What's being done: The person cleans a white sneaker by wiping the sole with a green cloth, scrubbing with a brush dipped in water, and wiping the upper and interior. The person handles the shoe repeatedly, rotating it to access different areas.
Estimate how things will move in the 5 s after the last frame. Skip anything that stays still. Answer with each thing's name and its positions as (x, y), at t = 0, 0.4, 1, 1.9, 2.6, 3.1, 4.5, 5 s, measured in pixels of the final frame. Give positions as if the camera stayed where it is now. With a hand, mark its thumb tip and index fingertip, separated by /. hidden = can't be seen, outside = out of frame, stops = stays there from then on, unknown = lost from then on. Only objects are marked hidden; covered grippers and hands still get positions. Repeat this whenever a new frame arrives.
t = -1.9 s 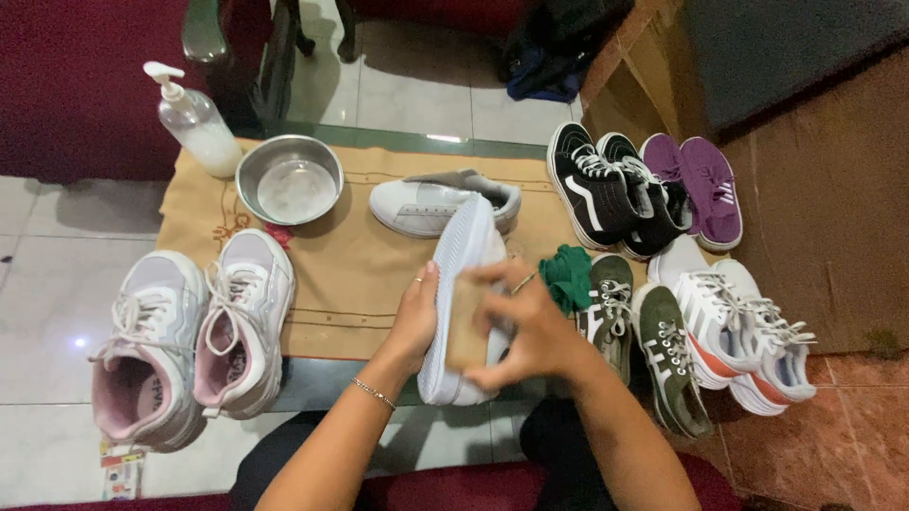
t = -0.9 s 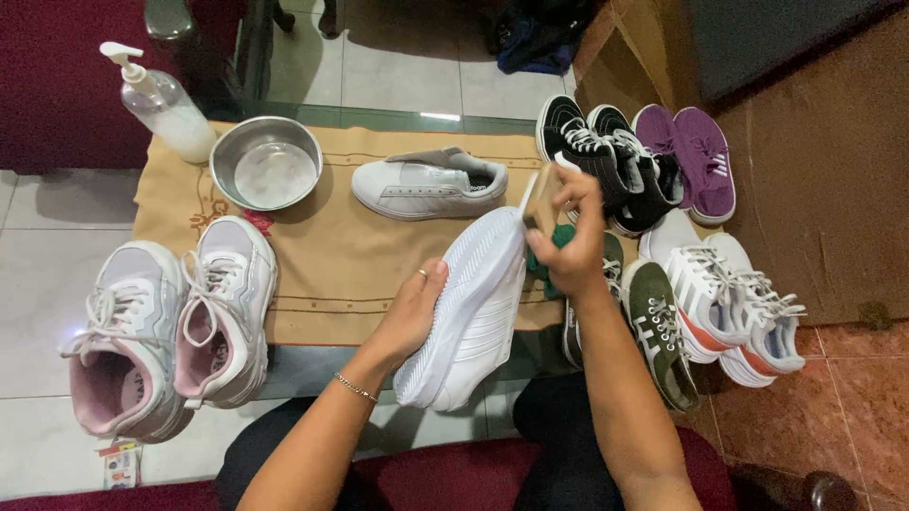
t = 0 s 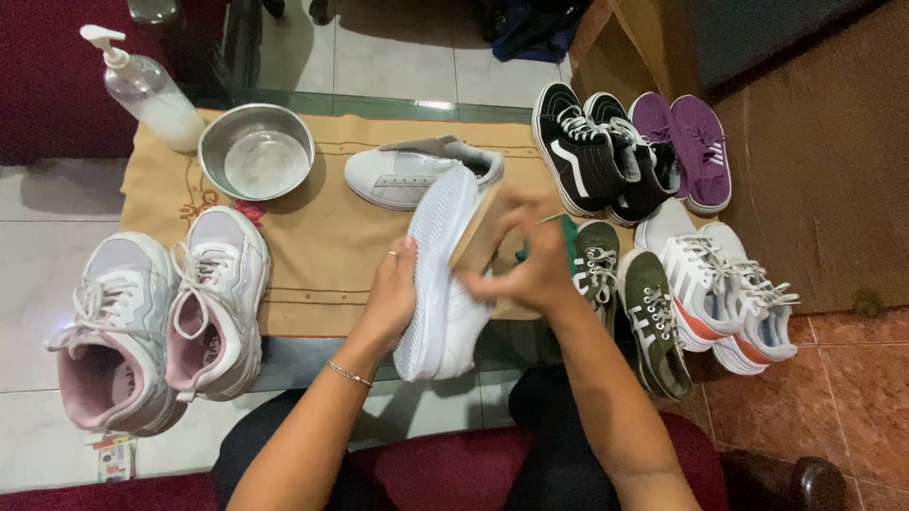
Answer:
white laceless sneaker: (445, 277) (422, 249) (450, 279) (430, 254) (425, 237) (451, 274) (358, 226) (397, 229)
light wooden scrub brush: (480, 231) (438, 312) (468, 261) (475, 244) (437, 297) (467, 242) (491, 274) (495, 287)
green cloth: (558, 241) (558, 241) (558, 241) (558, 241) (558, 241) (558, 241) (558, 241) (523, 247)
left hand: (407, 235)/(430, 243) (381, 223)/(399, 230) (415, 236)/(438, 257) (390, 221)/(418, 224) (380, 225)/(398, 226) (411, 240)/(437, 249) (347, 212)/(386, 209) (336, 216)/(361, 204)
right hand: (462, 278)/(505, 244) (442, 370)/(463, 314) (465, 304)/(516, 273) (462, 303)/(514, 269) (429, 355)/(469, 308) (475, 287)/(533, 258) (499, 302)/(516, 266) (554, 250)/(552, 215)

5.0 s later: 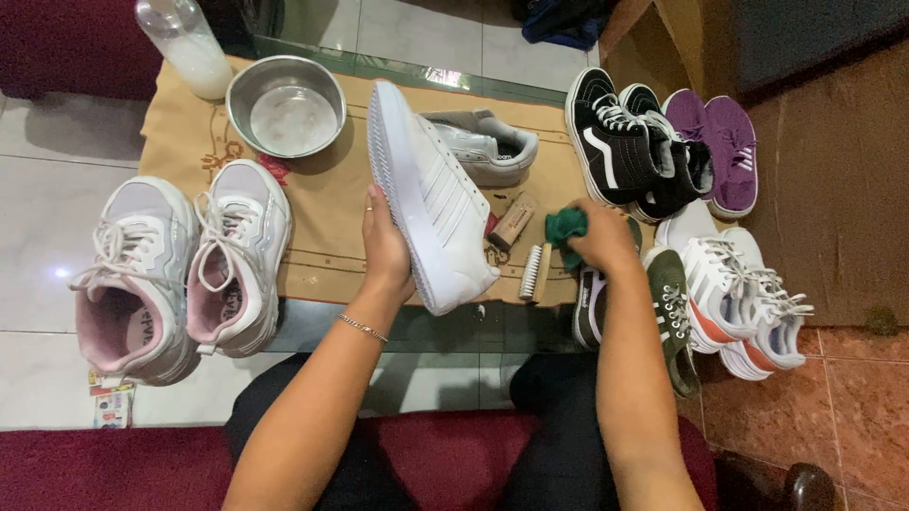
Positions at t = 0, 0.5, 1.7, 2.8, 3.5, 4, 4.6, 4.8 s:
white laceless sneaker: (429, 202) (363, 199) (504, 278) (414, 185) (475, 222) (380, 182) (421, 179) (471, 188)
green cloth: (565, 231) (409, 298) (570, 226) (467, 225) (525, 199) (550, 252) (584, 212) (584, 212)
left hand: (373, 182)/(394, 173) (324, 186)/(343, 180) (480, 238)/(495, 214) (372, 189)/(389, 170) (428, 202)/(449, 183) (344, 167)/(372, 147) (370, 187)/(370, 153) (449, 230)/(412, 189)
right hand: (573, 241)/(575, 205) (429, 327)/(423, 306) (577, 227)/(595, 161) (453, 277)/(479, 249) (494, 244)/(527, 209) (555, 256)/(557, 255) (492, 277)/(508, 206) (481, 274)/(510, 192)

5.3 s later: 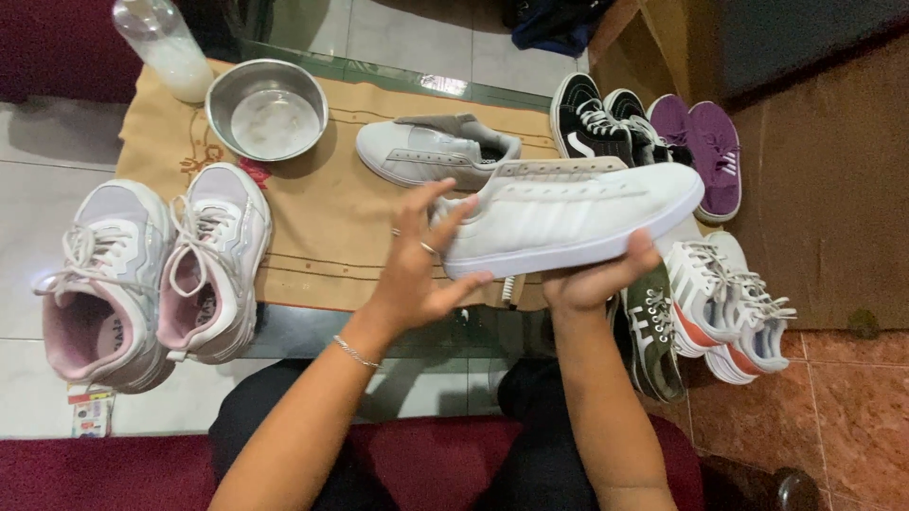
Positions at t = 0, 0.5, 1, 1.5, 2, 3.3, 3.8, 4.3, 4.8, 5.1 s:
white laceless sneaker: (568, 216) (519, 232) (490, 256) (387, 171) (161, 140) (10, 175) outside (108, 138) (408, 207) (459, 255)
light wooden scrub brush: (511, 290) (511, 290) (511, 290) (511, 290) (480, 259) (185, 103) (130, 25) (135, 36) (374, 364) (571, 214)
left hand: (493, 276)/(477, 203) (408, 220)/(459, 201) (450, 291)/(468, 268) (379, 216)/(394, 205) (180, 204)/(173, 154) (13, 209)/(18, 175) (13, 221)/(4, 165) (145, 192)/(153, 192) (396, 244)/(421, 230) (442, 292)/(454, 276)
right hand: (635, 234)/(638, 182) (615, 194)/(563, 161) (566, 193)/(512, 179) (521, 275)/(527, 212) (499, 297)/(515, 231) (249, 132)/(286, 96) (215, 60)/(257, 9) (283, 64)/(316, 11) (415, 410)/(405, 362) (506, 271)/(563, 184)

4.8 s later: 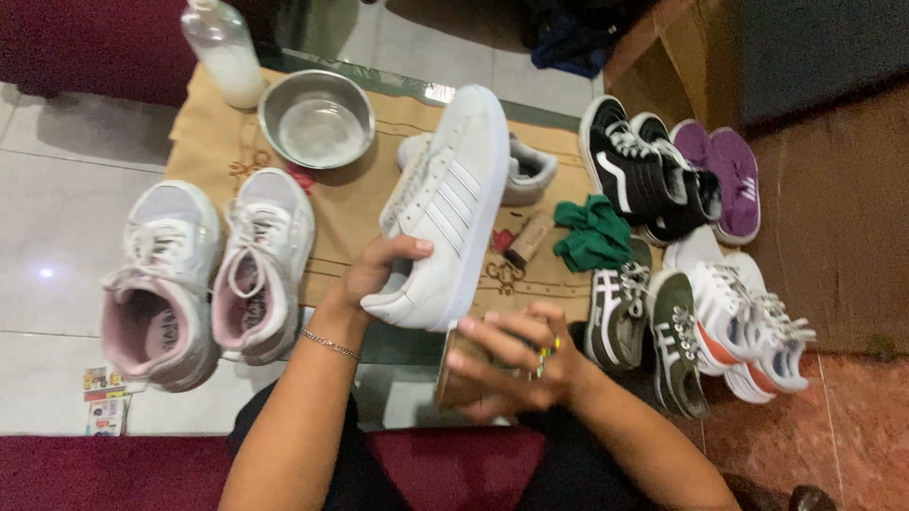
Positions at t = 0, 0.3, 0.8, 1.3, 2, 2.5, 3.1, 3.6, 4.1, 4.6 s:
white laceless sneaker: (447, 210) (491, 258) (479, 272) (484, 267) (503, 290) (502, 286) (497, 258) (507, 249) (494, 247) (471, 228)
light wooden scrub brush: (463, 369) (598, 207) (539, 285) (564, 243) (608, 210) (603, 214) (560, 272) (591, 224) (579, 233) (522, 330)
left hand: (437, 247)/(458, 233) (475, 294)/(484, 279) (469, 302)/(475, 285) (482, 307)/(486, 268) (495, 320)/(514, 268) (494, 318)/(512, 270) (498, 297)/(499, 252) (497, 264)/(498, 242) (484, 256)/(489, 249) (465, 245)/(476, 249)
right hand: (459, 412)/(451, 365) (548, 275)/(607, 190) (528, 322)/(544, 242) (548, 281)/(574, 203) (588, 277)/(602, 192) (589, 266)/(601, 191) (546, 307)/(570, 222) (558, 279)/(599, 200) (544, 294)/(579, 215) (517, 368)/(524, 276)

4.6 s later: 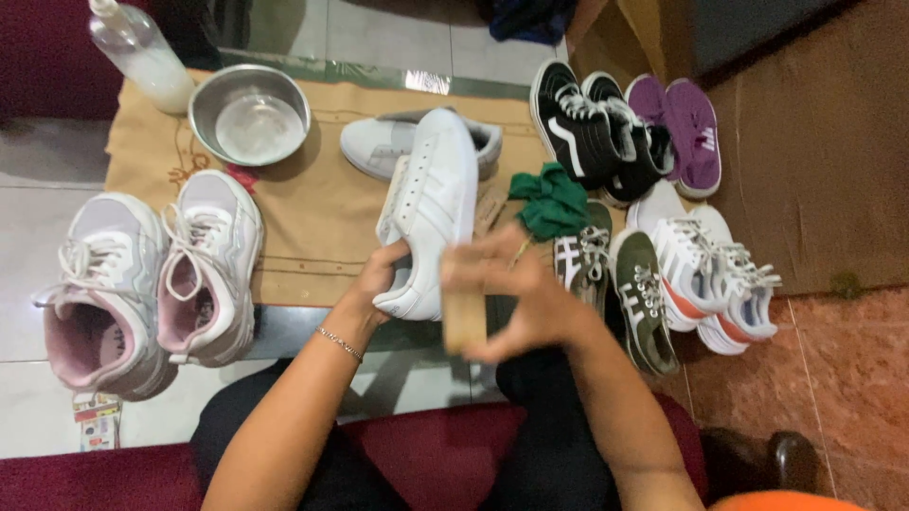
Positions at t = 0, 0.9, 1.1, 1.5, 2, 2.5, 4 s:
white laceless sneaker: (430, 216) (420, 210) (442, 247) (444, 240) (462, 269) (447, 236) (433, 238)
light wooden scrub brush: (463, 305) (459, 314) (494, 218) (486, 254) (534, 174) (511, 186) (490, 226)
left hand: (424, 232)/(440, 237) (421, 228)/(440, 237) (441, 262)/(452, 262) (433, 255)/(445, 258) (445, 284)/(452, 278) (436, 260)/(445, 238) (414, 275)/(432, 248)
right hand: (465, 343)/(463, 253) (455, 363)/(444, 295) (480, 278)/(492, 194) (474, 312)/(480, 229) (501, 234)/(530, 156) (474, 250)/(510, 174) (476, 285)/(484, 205)

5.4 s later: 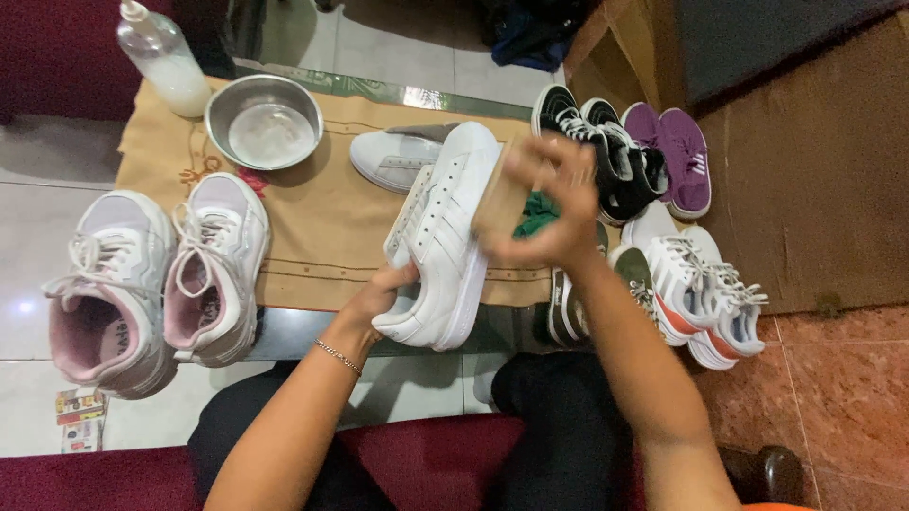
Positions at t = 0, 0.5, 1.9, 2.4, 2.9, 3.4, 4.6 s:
white laceless sneaker: (443, 237) (410, 215) (449, 233) (394, 205) (398, 200) (380, 187) (485, 284)
light wooden scrub brush: (501, 194) (458, 256) (559, 143) (444, 291) stops
green cloth: (537, 214) (537, 214) (537, 214) (537, 214) (547, 215) (461, 224) (606, 203)
left hand: (427, 260)/(443, 248) (393, 215)/(423, 220) (421, 251)/(448, 247) (367, 226)/(397, 217) (371, 218)/(399, 206) (393, 210)/(421, 202) (481, 314)/(489, 273)
right hand: (479, 251)/(506, 171) (437, 314)/(451, 253) (534, 167)/(564, 118) (473, 265)/(483, 218) (559, 215)/(562, 213) (442, 281)/(453, 234) (543, 232)/(535, 184)

